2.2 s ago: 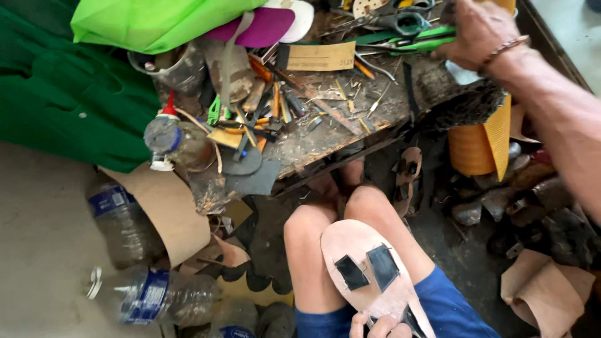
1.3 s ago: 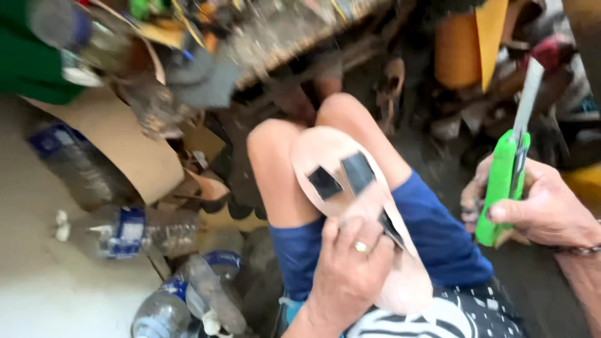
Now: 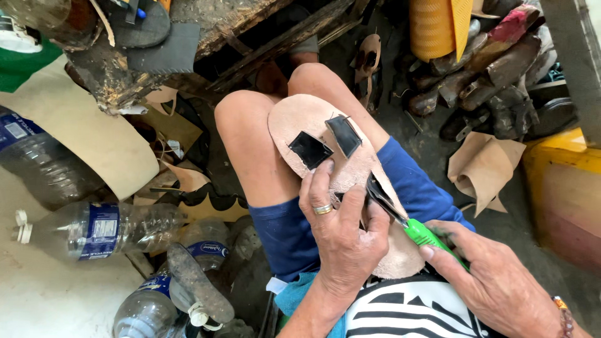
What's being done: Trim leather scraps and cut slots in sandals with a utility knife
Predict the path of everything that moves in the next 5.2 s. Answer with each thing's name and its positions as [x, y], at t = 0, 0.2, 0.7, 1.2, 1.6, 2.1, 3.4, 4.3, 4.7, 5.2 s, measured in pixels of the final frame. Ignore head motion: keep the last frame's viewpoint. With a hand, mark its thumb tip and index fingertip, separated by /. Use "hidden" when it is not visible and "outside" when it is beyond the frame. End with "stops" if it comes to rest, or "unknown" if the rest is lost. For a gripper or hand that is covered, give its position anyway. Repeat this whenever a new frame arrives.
green utility knife: [423, 237] [422, 232] [420, 230] [417, 225] [421, 231] [427, 239] [457, 261] [443, 135] [382, 124] [410, 116]
tan leather sandal with black straps: [349, 180] [349, 178] [352, 174] [353, 171] [358, 174] [358, 176] [362, 173] stops
left hand: [361, 203]/[363, 192] [360, 198]/[364, 186] [364, 192]/[366, 184] [365, 188]/[366, 190] [367, 195]/[367, 196] [366, 198]/[367, 199] [315, 203]/[316, 201] [373, 219]/[338, 220] [338, 154]/[340, 151] [354, 128]/[357, 152]
right hand: [427, 251]/[423, 228] [426, 251]/[425, 227] [425, 247]/[426, 227] [422, 241]/[422, 221] [429, 246]/[424, 230] [434, 248]/[432, 251] [471, 270]/[456, 262] [413, 165]/[417, 147] [354, 157]/[369, 124] [377, 152]/[380, 123]

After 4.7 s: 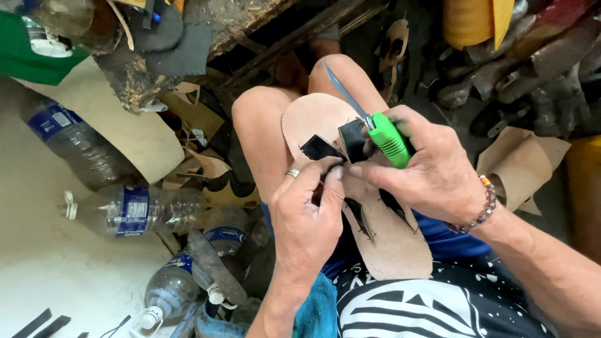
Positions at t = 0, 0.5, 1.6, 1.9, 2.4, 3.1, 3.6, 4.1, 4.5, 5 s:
green utility knife: [385, 137] [412, 132] [393, 111] [390, 110] [404, 106] [398, 118] [409, 112] [431, 226] [416, 218] [416, 220]
left hand: [335, 169]/[339, 164] [353, 143]/[355, 166] [347, 156]/[337, 165] [353, 159]/[341, 166] [376, 153]/[359, 176] [351, 174]/[349, 178] [354, 172]/[365, 183] [356, 178]/[368, 187] [351, 179]/[359, 189] [356, 176]/[359, 191]
right hand: [355, 169]/[372, 136] [377, 167]/[381, 138] [359, 154]/[363, 114] [372, 151]/[366, 118] [370, 148]/[371, 109] [369, 166]/[374, 132] [380, 159]/[381, 115] [429, 241]/[405, 209] [408, 234]/[398, 202] [406, 232]/[399, 199]

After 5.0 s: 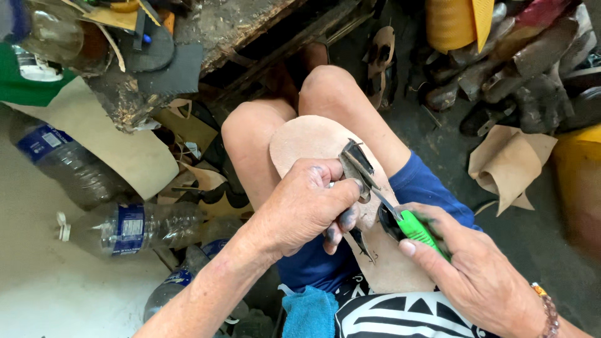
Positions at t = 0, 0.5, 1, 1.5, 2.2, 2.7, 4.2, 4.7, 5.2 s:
green utility knife: [415, 230] [410, 219] [403, 205] [411, 211] [402, 134] [443, 121] [416, 226] [416, 219] [416, 214]
tan leather sandal with black straps: [362, 202] [363, 202] [363, 200] [367, 200] [368, 198] [369, 199] [371, 198] stops
left hand: [355, 192]/[358, 207] [357, 193]/[362, 203] [359, 189]/[368, 201] [369, 181]/[367, 204] [357, 171]/[351, 168] [355, 176]/[342, 184] [364, 163]/[350, 176] stops
right hand: [407, 243]/[397, 210] [402, 234]/[396, 197] [395, 222]/[393, 198] [399, 221]/[399, 206] [373, 179]/[375, 134] [402, 159]/[413, 121] [417, 240]/[404, 202] [412, 233]/[404, 196] [410, 229]/[406, 191]

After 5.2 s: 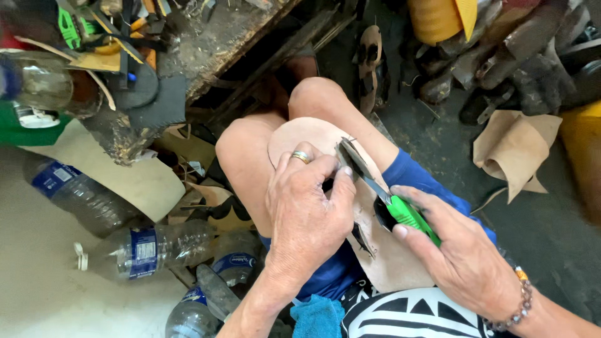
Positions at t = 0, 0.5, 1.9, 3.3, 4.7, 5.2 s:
green utility knife: [408, 215] [408, 212] [470, 160] [388, 192] [416, 215] [431, 232]
left hand: [346, 172]/[337, 186] [345, 174]/[337, 187] [347, 169]/[322, 173] [340, 166]/[340, 171] [336, 175]/[336, 179] [337, 178]/[335, 186]
right hand: [402, 230]/[396, 192] [403, 227]/[395, 190] [436, 192]/[429, 120] [390, 207]/[391, 184] [408, 209]/[391, 186] [421, 227]/[404, 200]

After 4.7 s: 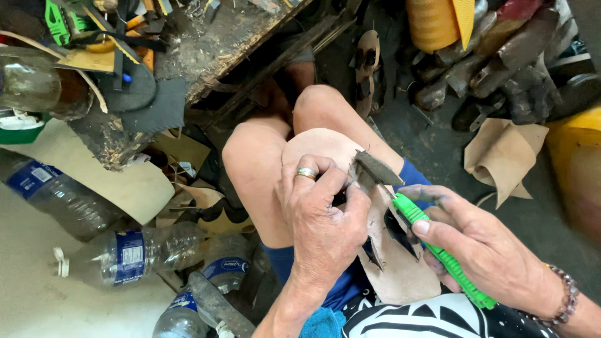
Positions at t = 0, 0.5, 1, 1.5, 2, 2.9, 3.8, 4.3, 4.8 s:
green utility knife: [424, 230] [438, 246] [443, 258] [424, 243] [405, 228] [504, 216] [448, 217] [450, 219] [450, 226]
left hand: [348, 189]/[348, 194] [349, 193]/[347, 200] [341, 194]/[342, 201] [342, 187]/[337, 201] [340, 191]/[337, 198] [174, 214]/[179, 200] [391, 257]/[386, 252] [408, 254]/[392, 247] [374, 277]/[382, 260]
right hand: [418, 224]/[398, 198] [429, 241]/[410, 213] [434, 252]/[414, 222] [423, 242]/[400, 210] [401, 224]/[389, 205] [483, 244]/[467, 186] [419, 245]/[418, 198] [424, 243]/[416, 200] [426, 250]/[420, 206]

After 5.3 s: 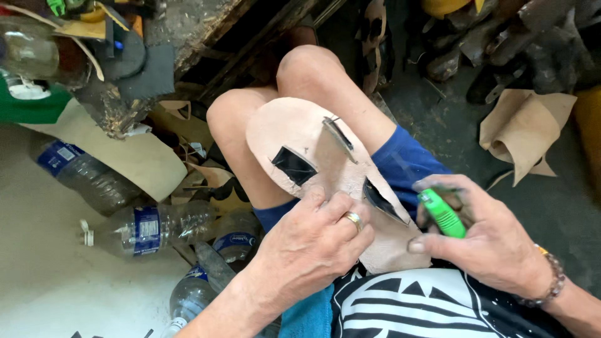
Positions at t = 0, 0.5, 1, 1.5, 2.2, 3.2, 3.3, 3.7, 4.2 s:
green utility knife: [441, 214] [508, 145] [364, 142] [378, 150] [391, 143] [367, 138] [367, 139] [377, 140] [370, 139]
tan leather sandal with black straps: [343, 183] [306, 154] [311, 160] [334, 183] [344, 176] stops
left hand: [358, 216]/[353, 232] [312, 179]/[302, 195] [316, 166]/[317, 176] [327, 178]/[327, 195] [341, 178]/[330, 166] [333, 176]/[334, 175] [334, 178]/[333, 178] [328, 183]/[327, 184] [330, 163]/[324, 162]
right hand: [411, 247]/[416, 190] [467, 156]/[473, 113] [340, 173]/[348, 127] [357, 181]/[357, 144] [364, 169]/[365, 128] [345, 175]/[342, 130] [345, 175]/[341, 129] [354, 167]/[358, 124] [345, 170]/[343, 127]

